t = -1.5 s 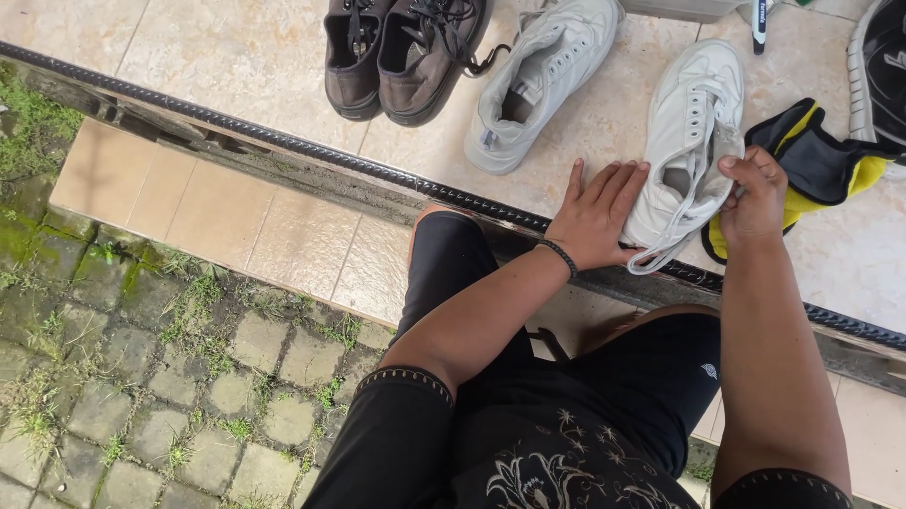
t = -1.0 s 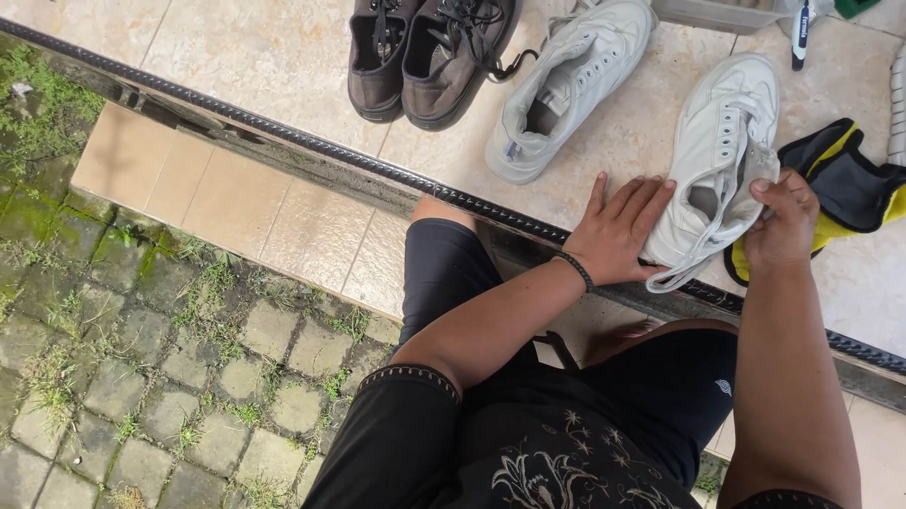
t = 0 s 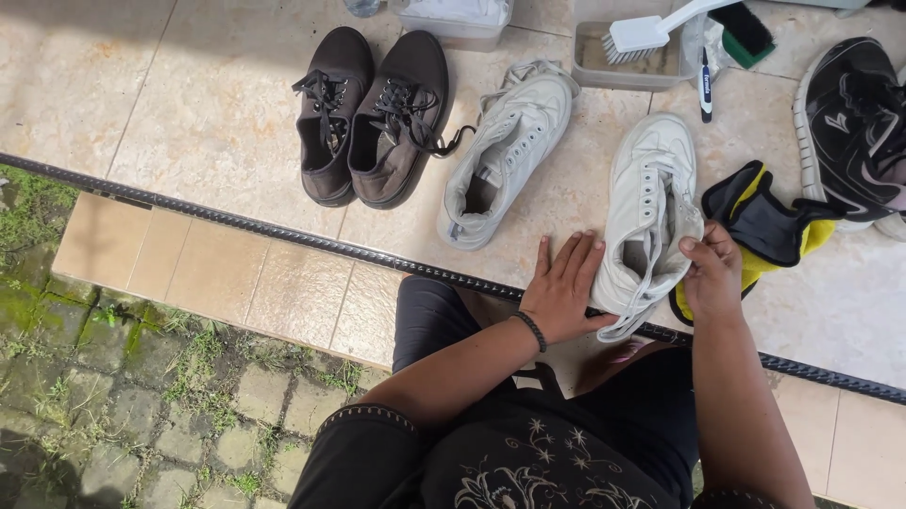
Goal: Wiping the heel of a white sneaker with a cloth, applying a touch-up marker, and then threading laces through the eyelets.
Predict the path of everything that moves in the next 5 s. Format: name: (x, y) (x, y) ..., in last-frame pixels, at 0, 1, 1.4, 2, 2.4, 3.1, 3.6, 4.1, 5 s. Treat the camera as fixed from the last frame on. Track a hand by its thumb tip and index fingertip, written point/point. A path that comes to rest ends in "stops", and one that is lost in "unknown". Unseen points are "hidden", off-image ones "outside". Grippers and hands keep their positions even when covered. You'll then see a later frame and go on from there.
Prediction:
white sneaker: (647, 215) (651, 220) (650, 223) (655, 226) (660, 229) (657, 238) (667, 228) (667, 223) (668, 221)
white shoelace: (646, 283) (641, 287) (641, 291) (723, 291) (846, 291) (701, 301) (690, 268) (689, 253) (695, 238)
left hand: (615, 318)/(596, 241) (619, 317)/(602, 246) (619, 323)/(603, 250) (625, 329)/(604, 252) (628, 337)/(609, 254) (658, 242)/(668, 208) (674, 199)/(666, 197) (666, 199)/(665, 188) (674, 191)/(676, 187)

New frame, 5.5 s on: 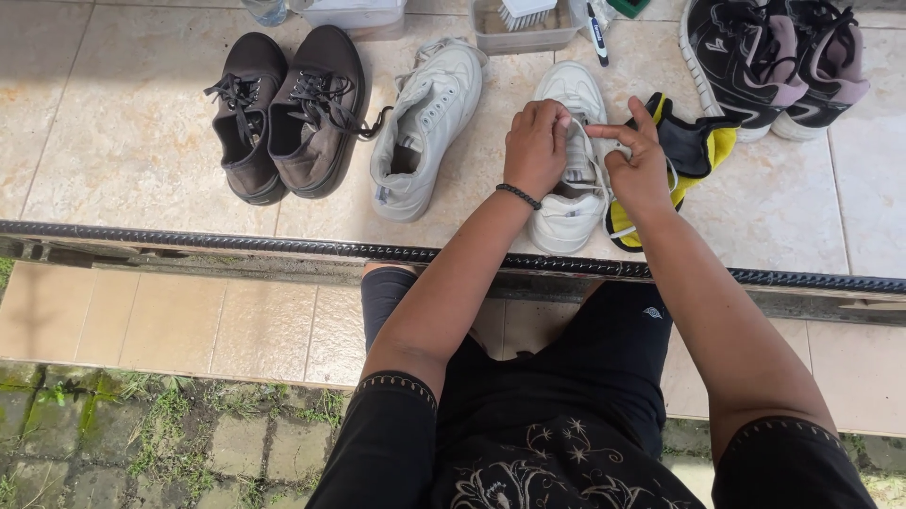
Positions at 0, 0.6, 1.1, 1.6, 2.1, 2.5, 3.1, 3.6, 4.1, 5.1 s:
white shoelace: (595, 163) (598, 184) (611, 188) (612, 176) (619, 148) (659, 143) (639, 127) (610, 134) (595, 158) (603, 127)
left hand: (565, 123)/(565, 117) (554, 112)/(558, 103) (555, 144)/(554, 125) (555, 145)/(548, 126) (557, 145)/(548, 126) (539, 139)/(538, 123) (548, 104)/(550, 117) (472, 111)/(477, 113) (597, 171)/(602, 151) (579, 120)/(576, 122)
right hand: (616, 163)/(591, 132) (573, 143)/(565, 126) (575, 127)/(575, 125) (596, 111)/(590, 128) (655, 84)/(651, 115) (750, 81)/(740, 99) (695, 130)/(689, 143) (734, 149)/(727, 144) (602, 161)/(607, 158) (617, 125)/(603, 112)

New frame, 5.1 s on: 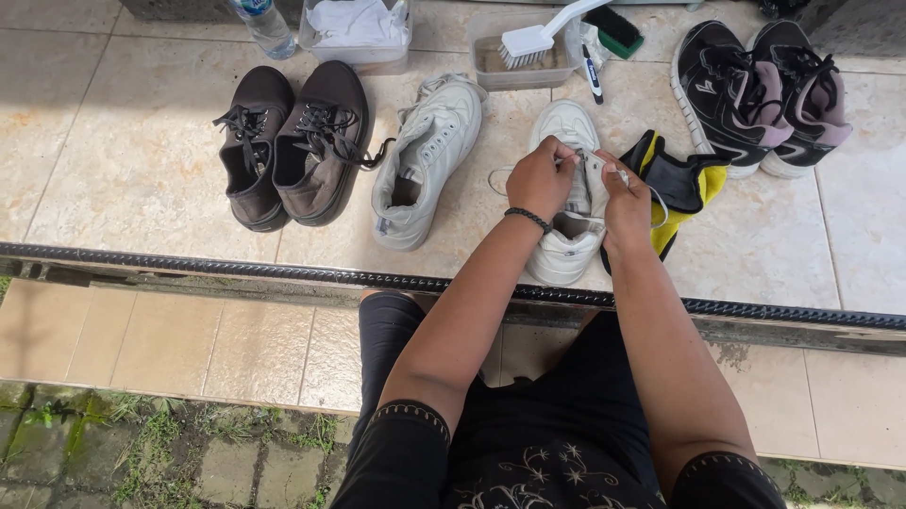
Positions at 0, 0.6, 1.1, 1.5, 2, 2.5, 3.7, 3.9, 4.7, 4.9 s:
white shoelace: (595, 167) (592, 166) (583, 160) (607, 149) (636, 184) (642, 167) (609, 152) (589, 165) (636, 189) (635, 189)
left hand: (572, 160)/(569, 162) (573, 161)/(572, 160) (574, 160)/(575, 153) (554, 162)/(562, 133) (532, 163)/(536, 129) (565, 205)/(522, 159) (543, 197)/(532, 166) stops
right hand: (608, 165)/(594, 152) (608, 165)/(594, 153) (595, 159)/(591, 151) (649, 134)/(639, 138) (672, 125)/(671, 124) (702, 124)/(691, 125) (614, 166)/(622, 140) (589, 165)/(593, 147) (645, 153)/(646, 130) (640, 169)/(647, 145)

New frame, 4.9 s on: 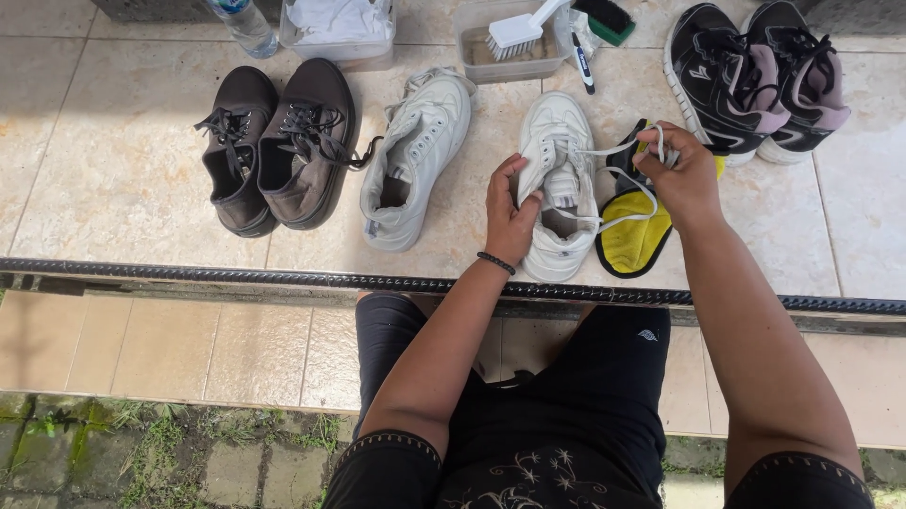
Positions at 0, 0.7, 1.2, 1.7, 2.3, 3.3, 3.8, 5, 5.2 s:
white shoelace: (634, 178) (618, 192) (627, 176) (626, 181) (584, 178) (634, 179) (654, 188) (646, 177) (649, 176)
left hand: (539, 191)/(526, 161) (540, 194)/(526, 163) (540, 194)/(525, 163) (539, 193)/(525, 164) (569, 207)/(548, 160) (564, 209)/(556, 203) (554, 180)/(541, 164) (528, 145)/(537, 142) (542, 148)/(544, 145)
right hand: (639, 157)/(646, 133) (622, 173)/(622, 155) (619, 183)/(633, 158) (638, 163)/(639, 163) (604, 181)/(604, 180) (560, 218)/(566, 208) (579, 142)/(581, 141) (551, 151)/(555, 147) (553, 151)/(558, 143)

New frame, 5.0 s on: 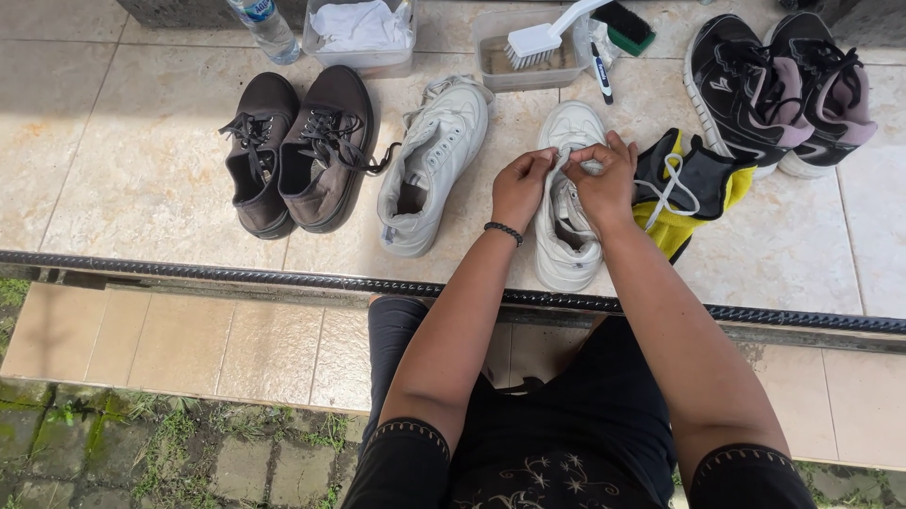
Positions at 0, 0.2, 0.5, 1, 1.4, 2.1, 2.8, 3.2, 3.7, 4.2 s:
left hand: (545, 156)/(554, 153) (558, 159)/(561, 156) (512, 145)/(517, 148) (536, 173)/(535, 162) (532, 158)/(533, 164) (537, 155)/(542, 153) (513, 158)/(512, 154) (527, 157)/(528, 162) (554, 158)/(555, 154) (558, 160)/(557, 152)
right hand: (567, 162)/(572, 158) (570, 162)/(575, 154) (614, 166)/(617, 159) (621, 195)/(613, 191) (623, 195)/(614, 196) (622, 197)/(614, 202) (622, 198)/(614, 204) (623, 198)/(614, 204) (623, 196)/(614, 203) (613, 183)/(613, 177)

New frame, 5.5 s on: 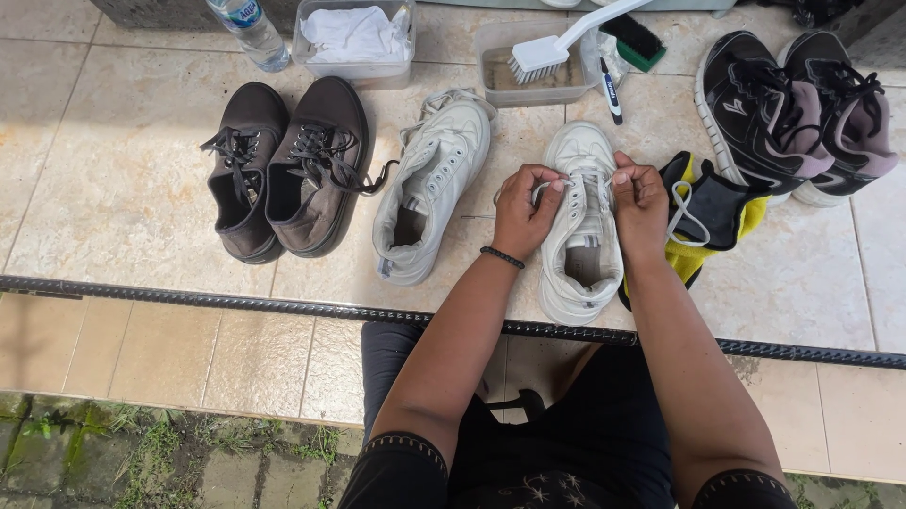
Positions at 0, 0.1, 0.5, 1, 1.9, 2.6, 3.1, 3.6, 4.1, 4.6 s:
white shoelace: (681, 215) (681, 214) (679, 214) (620, 182) (639, 210) (634, 197) (633, 201) (589, 180) (588, 179) (575, 187)
left hand: (557, 180)/(555, 179) (558, 178)/(557, 180) (562, 180)/(561, 181) (539, 167)/(539, 168) (531, 167)/(529, 163) (557, 182)/(549, 176) (593, 233)/(569, 195) (552, 210)/(567, 191) stops
right hand: (618, 175)/(616, 178) (620, 174)/(617, 178) (619, 174)/(617, 178) (648, 163)/(653, 162) (663, 256)/(649, 236) (672, 192)/(676, 179) (643, 156)/(643, 145) (598, 182)/(601, 182) (597, 183)/(602, 177) (583, 202)/(582, 194)

